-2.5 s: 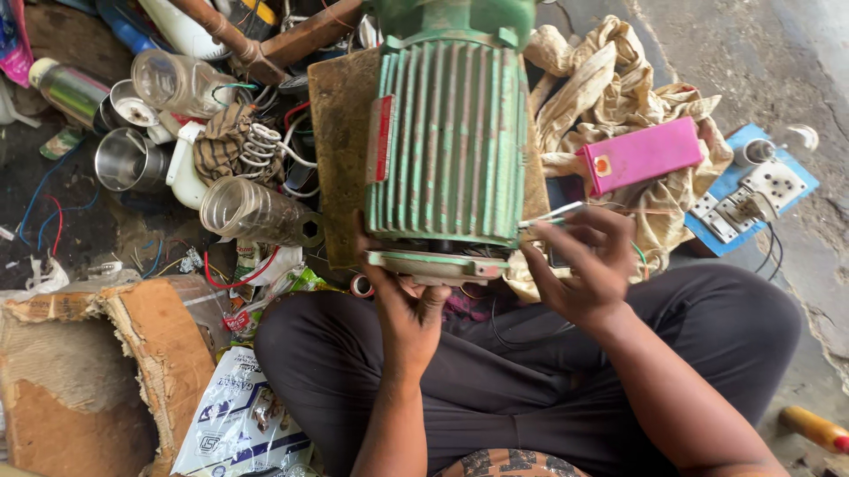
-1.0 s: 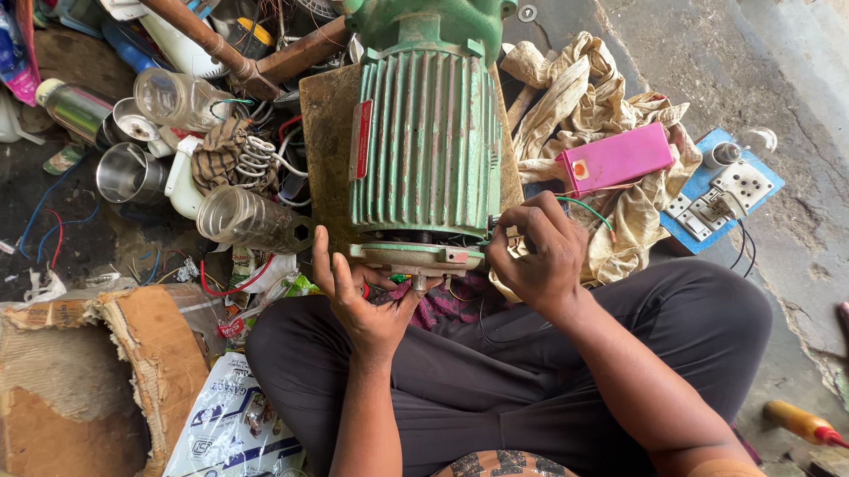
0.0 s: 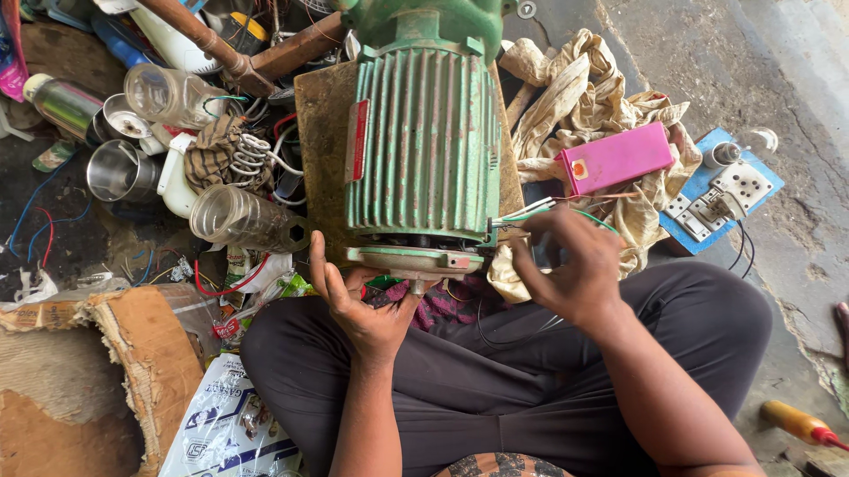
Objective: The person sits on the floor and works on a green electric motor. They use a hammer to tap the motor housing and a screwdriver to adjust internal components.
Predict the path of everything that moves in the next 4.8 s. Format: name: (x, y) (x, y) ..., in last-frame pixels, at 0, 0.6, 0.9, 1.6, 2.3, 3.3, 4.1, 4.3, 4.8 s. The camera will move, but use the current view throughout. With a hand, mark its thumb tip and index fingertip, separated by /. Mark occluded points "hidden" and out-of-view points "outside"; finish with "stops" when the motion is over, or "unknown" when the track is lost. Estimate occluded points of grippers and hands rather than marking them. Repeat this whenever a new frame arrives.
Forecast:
green electric motor: (421, 140) (421, 142) (427, 141) (421, 140) (429, 136) (437, 143) (448, 144) (415, 159) (408, 179)
cream cloth rag: (592, 114) (592, 114) (592, 114) (592, 114) (592, 114) (592, 114) (592, 114) (592, 114) (628, 204)
left hand: (429, 277)/(328, 261) (429, 276)/(328, 264) (419, 267)/(346, 258) (446, 279)/(348, 253) (437, 271)/(315, 209) (395, 6)/outside (413, 280)/(357, 189) (467, 293)/(370, 221) (470, 305)/(366, 245)
right hand: (513, 238)/(526, 229) (513, 229)/(517, 234) (530, 234)/(534, 239) (511, 226)/(515, 217) (514, 267)/(538, 266) (455, 272)/(497, 182) (528, 249)/(539, 144) (529, 258)/(591, 202) (563, 278)/(552, 257)

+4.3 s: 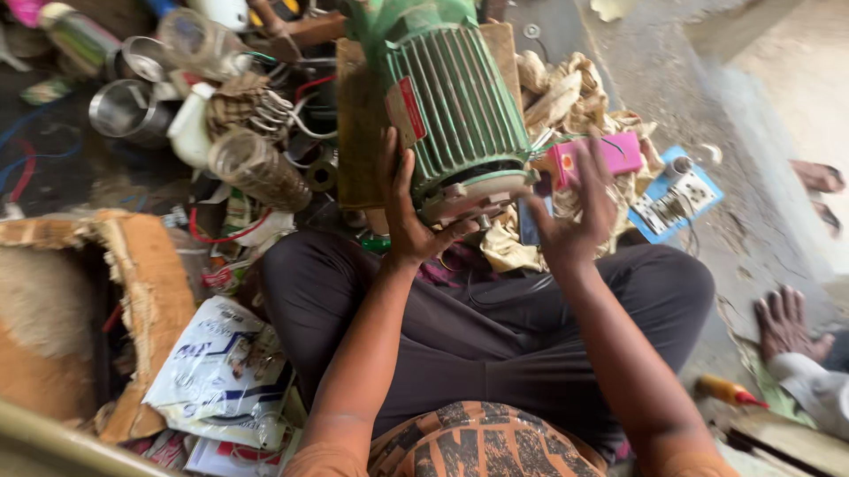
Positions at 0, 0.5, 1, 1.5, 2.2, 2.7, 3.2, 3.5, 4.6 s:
green electric motor: (454, 98) (449, 110) (441, 113) (435, 110) (436, 116) (456, 109) (457, 109) (460, 107) (452, 106)
steel-headed hammer: hidden hidden hidden hidden hidden (525, 269) (562, 272) (532, 295) (522, 249)
cream cloth rag: (578, 126) (586, 204) (582, 201) (593, 193) (576, 191) (596, 200) stops
left hand: (475, 225)/(406, 147) (476, 235)/(403, 163) (472, 239)/(396, 173) (468, 239)/(393, 174) (447, 243)/(405, 209) (470, 238)/(453, 218) (478, 232)/(445, 216) (484, 233)/(447, 218) (477, 219)/(444, 209)
right hand: (525, 204)/(578, 161) (529, 264)/(521, 245) (525, 243)/(531, 222) (533, 220)/(528, 204) (546, 248)/(543, 242) (534, 270)/(543, 247) (530, 273)/(528, 260) (490, 284)/(505, 265) (501, 251)/(510, 241)

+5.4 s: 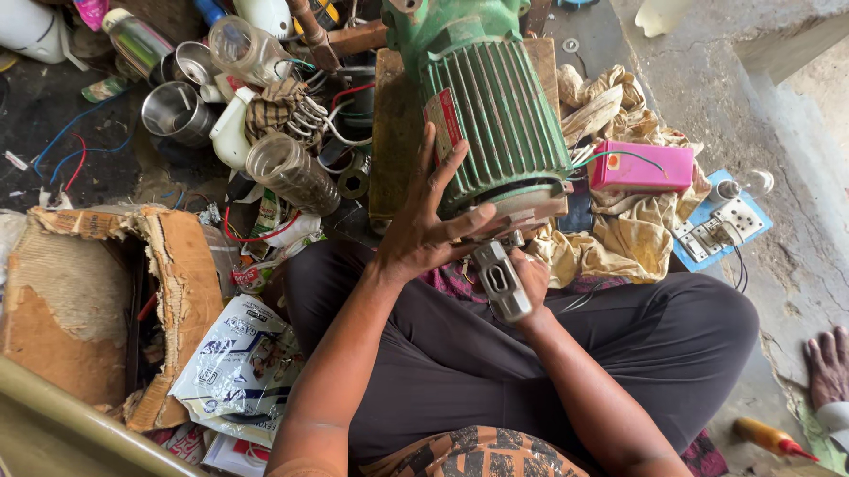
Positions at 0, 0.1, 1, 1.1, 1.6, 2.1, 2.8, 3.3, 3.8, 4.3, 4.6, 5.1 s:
steel-headed hammer: (501, 281) (511, 302) (609, 281) (610, 251) (593, 319) (565, 258) (604, 328) (504, 270) (502, 277) (560, 255) (567, 235) (542, 244)
right hand: (474, 281)/(502, 258) (479, 293)/(513, 262) (576, 267)/(565, 267) (578, 258)/(573, 261) (540, 286)/(552, 272) (530, 275)/(543, 261) (536, 320)/(545, 301) (496, 276)/(493, 260) (491, 287)/(505, 273) (533, 263)/(537, 258) (546, 256)/(545, 250) (540, 263)/(548, 253)

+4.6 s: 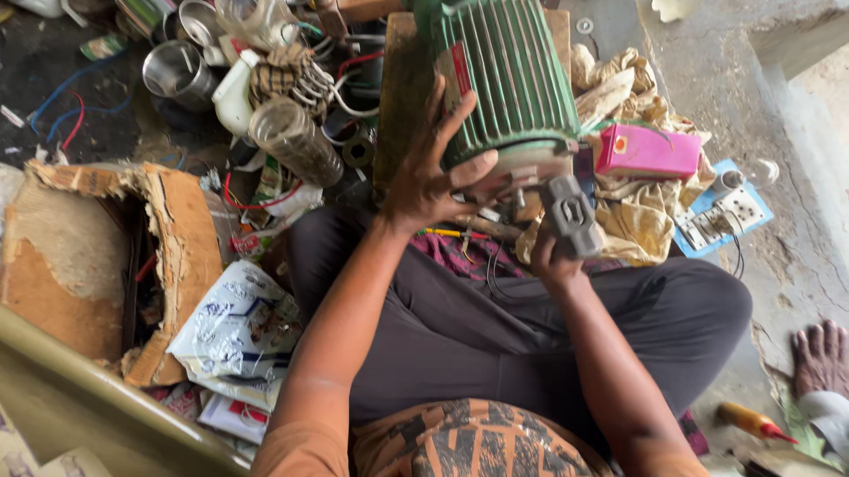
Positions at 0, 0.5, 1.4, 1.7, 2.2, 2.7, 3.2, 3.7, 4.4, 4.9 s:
steel-headed hammer: (570, 217) (545, 221) (495, 243) (559, 299) (564, 238) (597, 286) (552, 223) (590, 261) (501, 265) (533, 318)
left hand: (500, 205)/(491, 159) (500, 209)/(490, 165) (500, 204)/(490, 160) (501, 217)/(487, 159) (504, 187)/(470, 107) (503, 186)/(469, 114) (501, 177)/(472, 108) (502, 181)/(473, 112) (487, 182)/(477, 113) (495, 181)/(481, 112)
right hand: (549, 238)/(547, 232) (542, 240)/(550, 229) (494, 259)/(505, 246) (534, 274)/(546, 269) (539, 241)/(539, 221) (549, 246)/(548, 239) (534, 229)/(531, 222) (543, 241)/(548, 230) (492, 264)/(507, 252) (517, 283)/(531, 269)

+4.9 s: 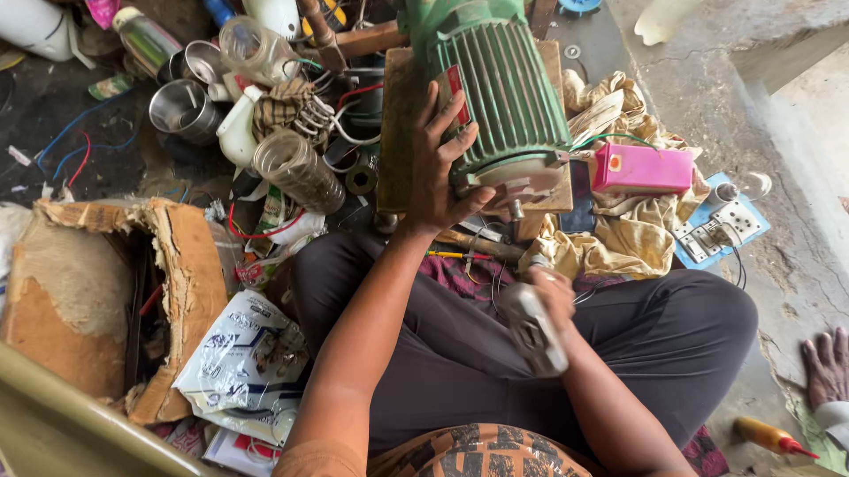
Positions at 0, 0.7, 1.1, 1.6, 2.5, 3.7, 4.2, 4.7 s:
steel-headed hammer: (533, 327) (596, 270) (614, 286) (636, 294) (592, 216) (535, 278) (485, 244) (571, 281)
left hand: (491, 193)/(475, 127) (485, 189)/(470, 126) (484, 179)/(469, 117) (488, 180)/(473, 120) (486, 181)/(470, 123) (479, 178)/(466, 120) (470, 177)/(470, 125) (471, 171)/(469, 119)
right hand: (516, 293)/(529, 279) (556, 241)/(556, 227) (557, 244)/(555, 227) (585, 261)/(574, 257) (568, 228)/(571, 213) (509, 268)/(513, 253) (481, 264)/(498, 240) (533, 240)/(554, 245)

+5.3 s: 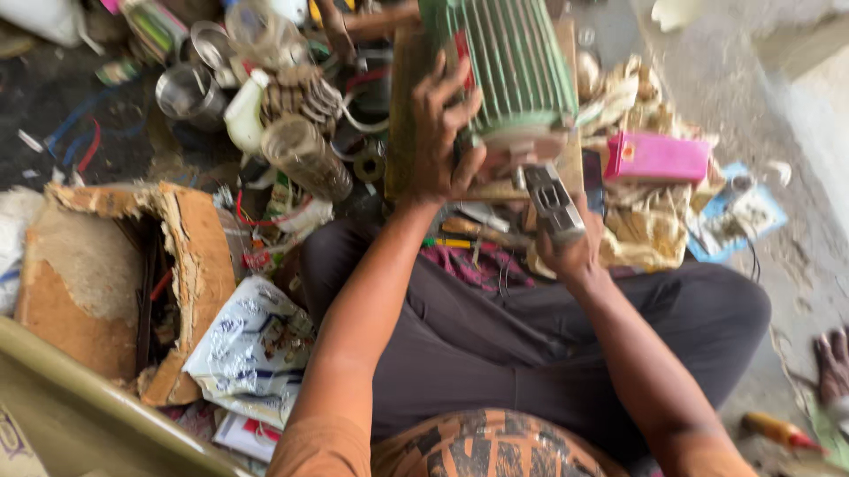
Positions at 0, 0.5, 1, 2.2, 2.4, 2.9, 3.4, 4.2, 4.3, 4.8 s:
steel-headed hammer: (554, 204) (595, 193) (557, 207) (591, 221) (595, 215) (589, 225) (592, 221) (609, 107) (608, 107) (616, 210)
left hand: (482, 150)/(481, 96) (481, 146)/(480, 94) (480, 149)/(481, 97) (493, 164)/(469, 99) (495, 163)/(468, 110) (487, 165)/(434, 123) (496, 161)/(441, 122) (521, 182)/(464, 126) (520, 183)/(467, 126) (520, 186)/(487, 136)
right hand: (542, 211)/(548, 198) (572, 196)/(569, 182) (551, 223)/(568, 205) (576, 238)/(586, 223) (583, 228)/(593, 214) (604, 216)/(576, 228) (598, 212)/(578, 216) (611, 136)/(613, 110) (608, 135)/(623, 114) (605, 201)/(628, 185)

